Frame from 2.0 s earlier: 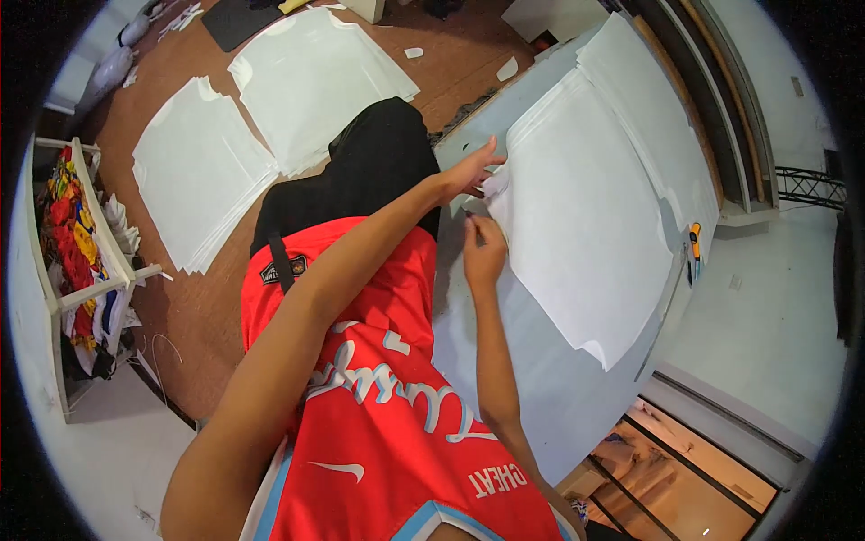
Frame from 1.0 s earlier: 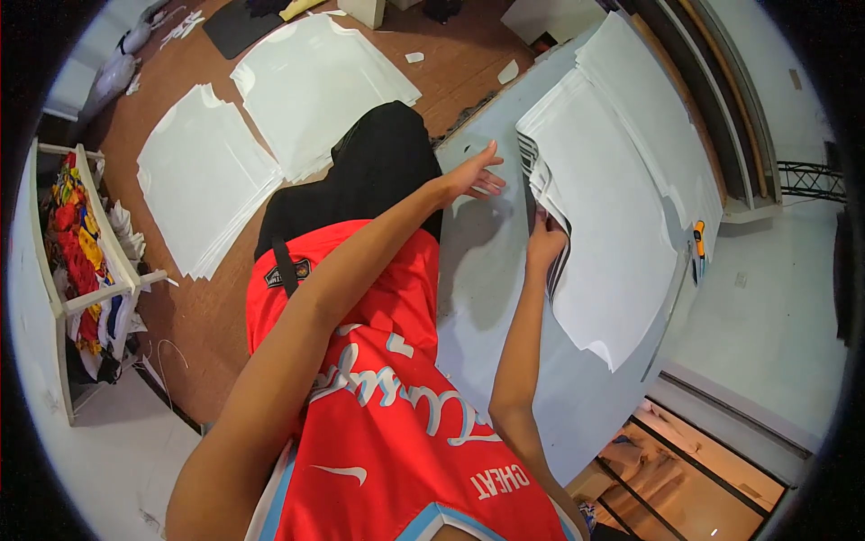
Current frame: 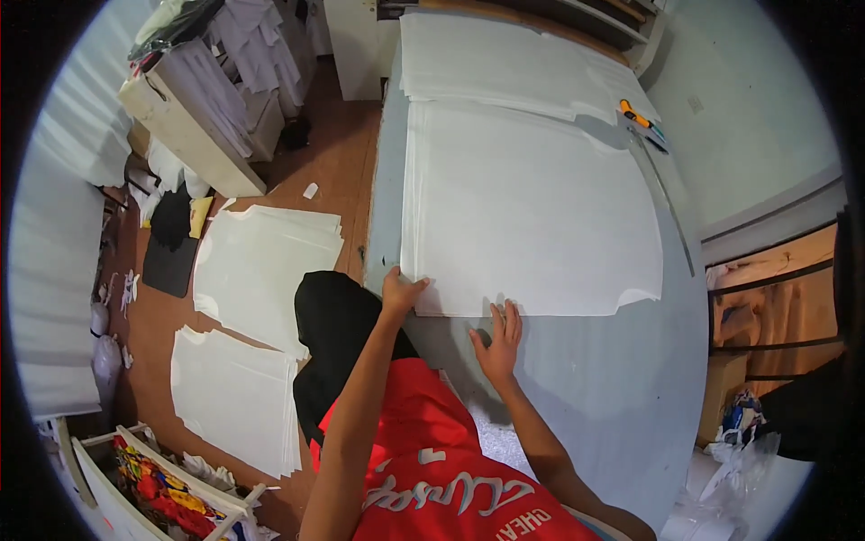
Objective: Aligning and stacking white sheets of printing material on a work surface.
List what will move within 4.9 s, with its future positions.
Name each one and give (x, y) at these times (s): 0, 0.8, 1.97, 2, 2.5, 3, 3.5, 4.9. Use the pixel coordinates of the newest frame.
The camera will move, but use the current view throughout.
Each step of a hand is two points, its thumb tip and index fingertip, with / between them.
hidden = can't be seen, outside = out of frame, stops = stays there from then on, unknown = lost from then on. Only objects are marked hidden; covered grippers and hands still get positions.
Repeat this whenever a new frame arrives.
left hand: (424, 279)/(407, 268) (421, 290)/(413, 289) (442, 281)/(427, 273) (441, 282)/(426, 273) (441, 273)/(426, 275) (441, 273)/(424, 275) (442, 274)/(426, 278) (400, 280)/(409, 287)
right hand: (475, 330)/(493, 307) (465, 334)/(485, 306) (481, 319)/(494, 300) (480, 319)/(493, 300) (486, 319)/(498, 304) (486, 319)/(498, 307) (486, 321)/(498, 306) (429, 288)/(450, 276)

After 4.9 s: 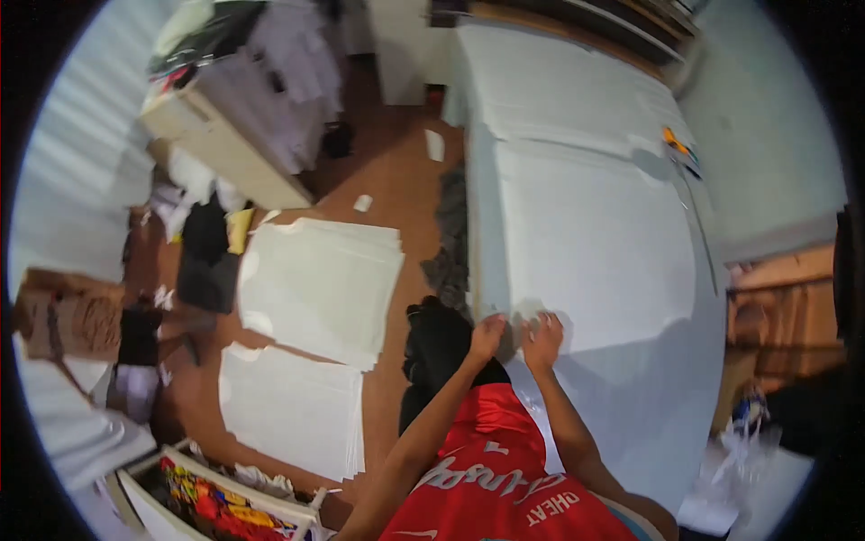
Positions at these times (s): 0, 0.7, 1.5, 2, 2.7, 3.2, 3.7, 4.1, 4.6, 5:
left hand: (499, 317)/(503, 320) (375, 249)/(379, 258) (444, 109)/(443, 112) (486, 132)/(479, 128) (496, 114)/(494, 121) (484, 102)/(486, 112) (480, 101)/(482, 108) (482, 97)/(486, 111) (485, 93)/(493, 105) (463, 100)/(468, 105)
right hand: (525, 325)/(541, 314) (491, 167)/(512, 157) (518, 144)/(531, 129) (507, 125)/(512, 120) (510, 144)/(511, 136) (521, 110)/(522, 109) (513, 139)/(514, 136) (519, 120)/(519, 122) (512, 142)/(514, 134) (512, 137)/(516, 129)

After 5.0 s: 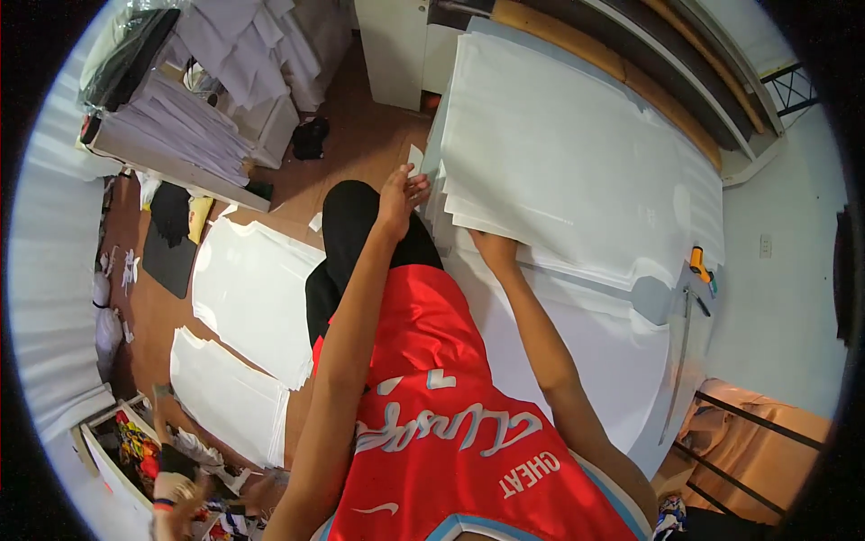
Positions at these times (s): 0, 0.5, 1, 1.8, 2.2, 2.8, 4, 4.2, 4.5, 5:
left hand: (403, 165)/(416, 165) (424, 170)/(430, 173) (437, 167)/(454, 174) (432, 173)/(443, 181) (424, 164)/(446, 175) (440, 174)/(452, 183) (420, 167)/(430, 171) (422, 168)/(432, 171) stops
right hand: (466, 225)/(477, 211) (479, 217)/(484, 200) (451, 248)/(459, 234) (474, 225)/(480, 216) (459, 241)/(470, 231) (470, 236)/(478, 227) (456, 229)/(464, 215) (462, 227)/(469, 212) (468, 227)/(473, 211) (472, 217)/(478, 202)

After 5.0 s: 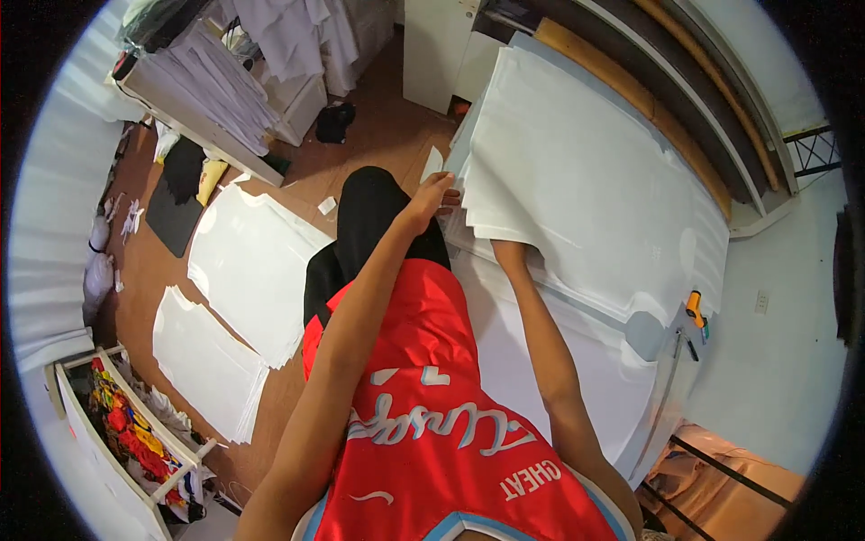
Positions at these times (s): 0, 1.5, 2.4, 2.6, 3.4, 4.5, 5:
left hand: (451, 172)/(452, 176) (449, 163)/(460, 173) (443, 157)/(454, 165) (454, 159)/(466, 173) (441, 154)/(467, 170) (446, 158)/(466, 172) (458, 166)/(471, 180)

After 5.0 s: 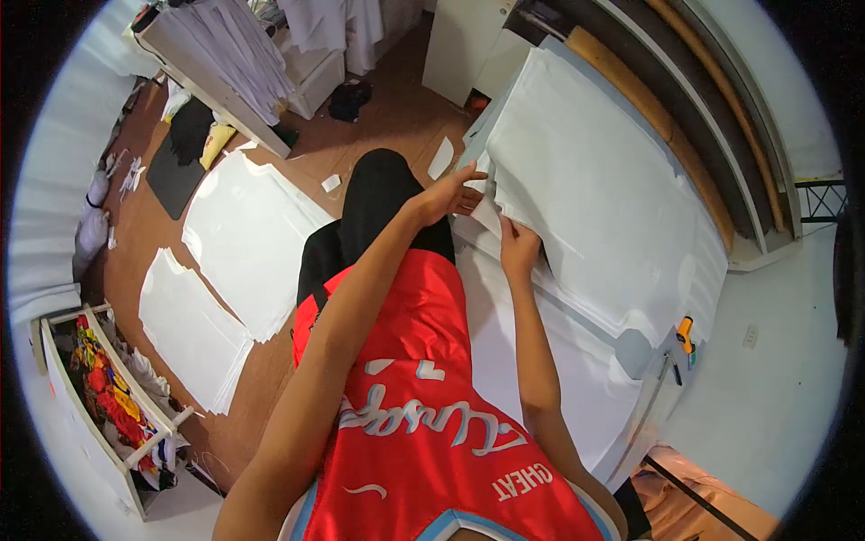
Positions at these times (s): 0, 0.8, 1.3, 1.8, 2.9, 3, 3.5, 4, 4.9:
left hand: (473, 160)/(483, 176) (444, 139)/(460, 150) (476, 163)/(485, 175) (462, 154)/(481, 169) (470, 154)/(490, 168) (466, 153)/(486, 166) (462, 155)/(470, 164) (459, 148)/(485, 165) (463, 150)/(479, 168)
right hand: (500, 221)/(503, 218) (484, 222)/(499, 213) (504, 215)/(506, 212) (470, 237)/(482, 227) (463, 240)/(472, 227) (471, 235)/(482, 223) (502, 215)/(506, 218) (467, 229)/(478, 218) (456, 238)/(459, 225)

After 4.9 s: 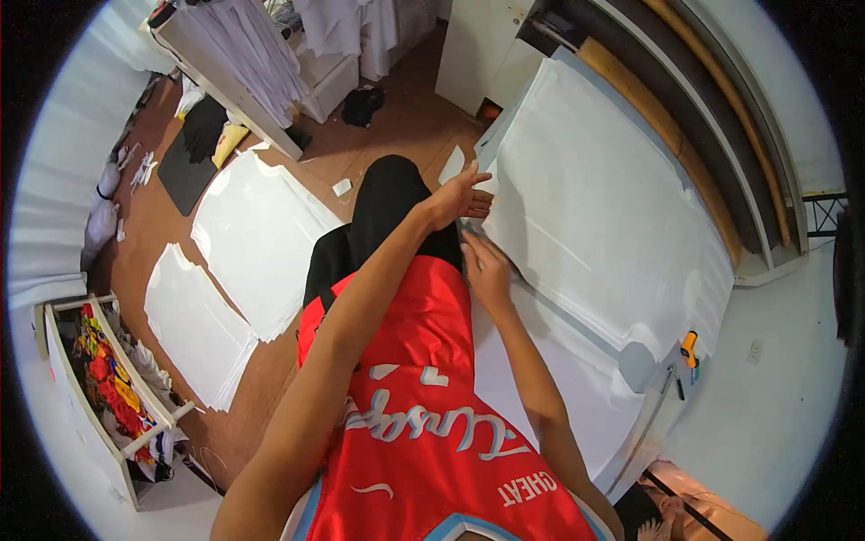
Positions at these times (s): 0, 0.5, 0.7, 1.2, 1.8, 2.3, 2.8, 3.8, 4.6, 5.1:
left hand: (475, 159)/(490, 178) (470, 153)/(489, 166) (466, 152)/(484, 165) (478, 157)/(490, 174) (466, 153)/(492, 168) (465, 149)/(479, 154) (474, 152)/(497, 172) (467, 150)/(497, 164) (497, 189)/(495, 188) (488, 199)/(486, 186)
right hand: (465, 247)/(468, 233) (501, 232)/(509, 221) (502, 231)/(511, 221) (526, 213)/(529, 210) (506, 230)/(512, 221) (522, 236)/(532, 227) (516, 227)/(517, 225) (506, 224)/(511, 217) (512, 217)/(520, 208) (494, 227)/(502, 214)

